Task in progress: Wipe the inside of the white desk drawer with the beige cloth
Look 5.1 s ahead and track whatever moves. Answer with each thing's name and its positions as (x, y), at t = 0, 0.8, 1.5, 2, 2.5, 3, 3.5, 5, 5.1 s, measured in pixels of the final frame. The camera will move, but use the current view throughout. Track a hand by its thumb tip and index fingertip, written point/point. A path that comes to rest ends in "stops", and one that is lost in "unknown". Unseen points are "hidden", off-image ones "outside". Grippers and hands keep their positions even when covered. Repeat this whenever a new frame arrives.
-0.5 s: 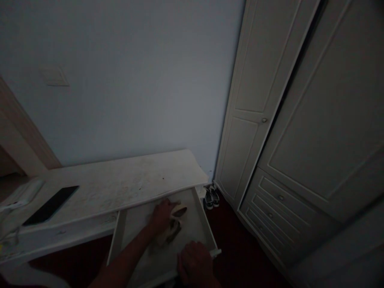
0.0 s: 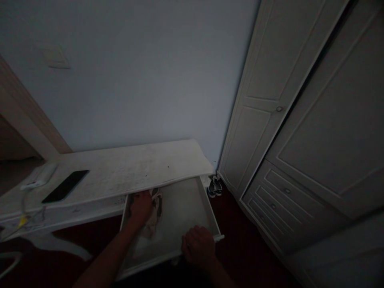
beige cloth: (151, 214) (195, 207) (196, 213) (207, 193) (211, 209) (217, 230) (212, 236) (126, 259) (124, 258)
left hand: (146, 198)/(146, 194) (193, 204)/(197, 191) (189, 213)/(197, 198) (215, 201)/(215, 195) unknown
right hand: (184, 236)/(186, 242) (186, 239)/(186, 244) (203, 252)/(197, 246) (199, 255)/(194, 248) (200, 257)/(193, 249) (203, 266)/(193, 254) (235, 255)/(232, 245) (216, 217)/(215, 213) (204, 224)/(204, 218)

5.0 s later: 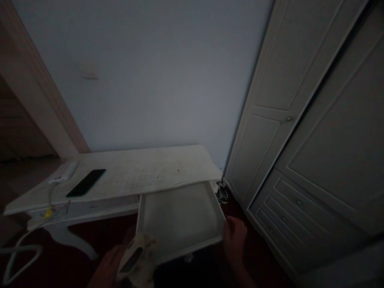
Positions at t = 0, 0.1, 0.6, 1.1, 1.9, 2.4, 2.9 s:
beige cloth: (138, 258) (136, 257) (140, 211) (143, 234) (147, 207) (146, 207) hidden
left hand: (121, 269)/(134, 249) (120, 264)/(130, 245) (133, 206)/(131, 198) (137, 237)/(136, 219) (144, 204)/(139, 195) (143, 206)/(139, 196) unknown
right hand: (226, 223)/(225, 219) (215, 228)/(214, 222) (183, 241)/(187, 240) (185, 241)/(188, 244) stops

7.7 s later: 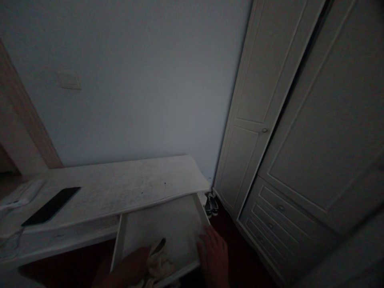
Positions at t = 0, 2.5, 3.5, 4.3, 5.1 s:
beige cloth: (158, 262) (177, 216) (200, 236) (195, 241) (184, 249)
left hand: (154, 267)/(163, 250) (173, 206)/(178, 194) (198, 240)/(201, 231) (199, 256)/(191, 241) (186, 262)/(179, 247)
right hand: (199, 243)/(198, 236) (203, 243)/(199, 245) (204, 243)/(199, 245) (205, 243)/(200, 246) (205, 244)/(201, 249)

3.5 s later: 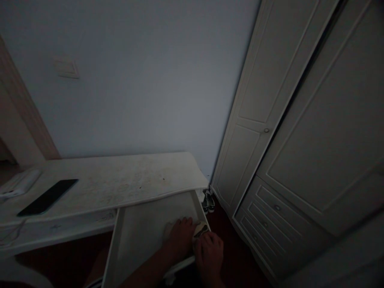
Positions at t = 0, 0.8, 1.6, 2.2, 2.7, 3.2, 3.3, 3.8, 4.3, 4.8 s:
beige cloth: (197, 233) (192, 237) (181, 244) (163, 246) (153, 231) (147, 221) (148, 220) (164, 215) (184, 227) (191, 238)
left hand: (195, 237)/(198, 227) (195, 252)/(187, 237) (182, 257)/(176, 242) (161, 245)/(160, 238) (153, 228)/(156, 221) (145, 214)/(150, 206) (146, 211)/(149, 205) (157, 207)/(161, 202) (176, 224)/(181, 214) (188, 242)/(190, 230)

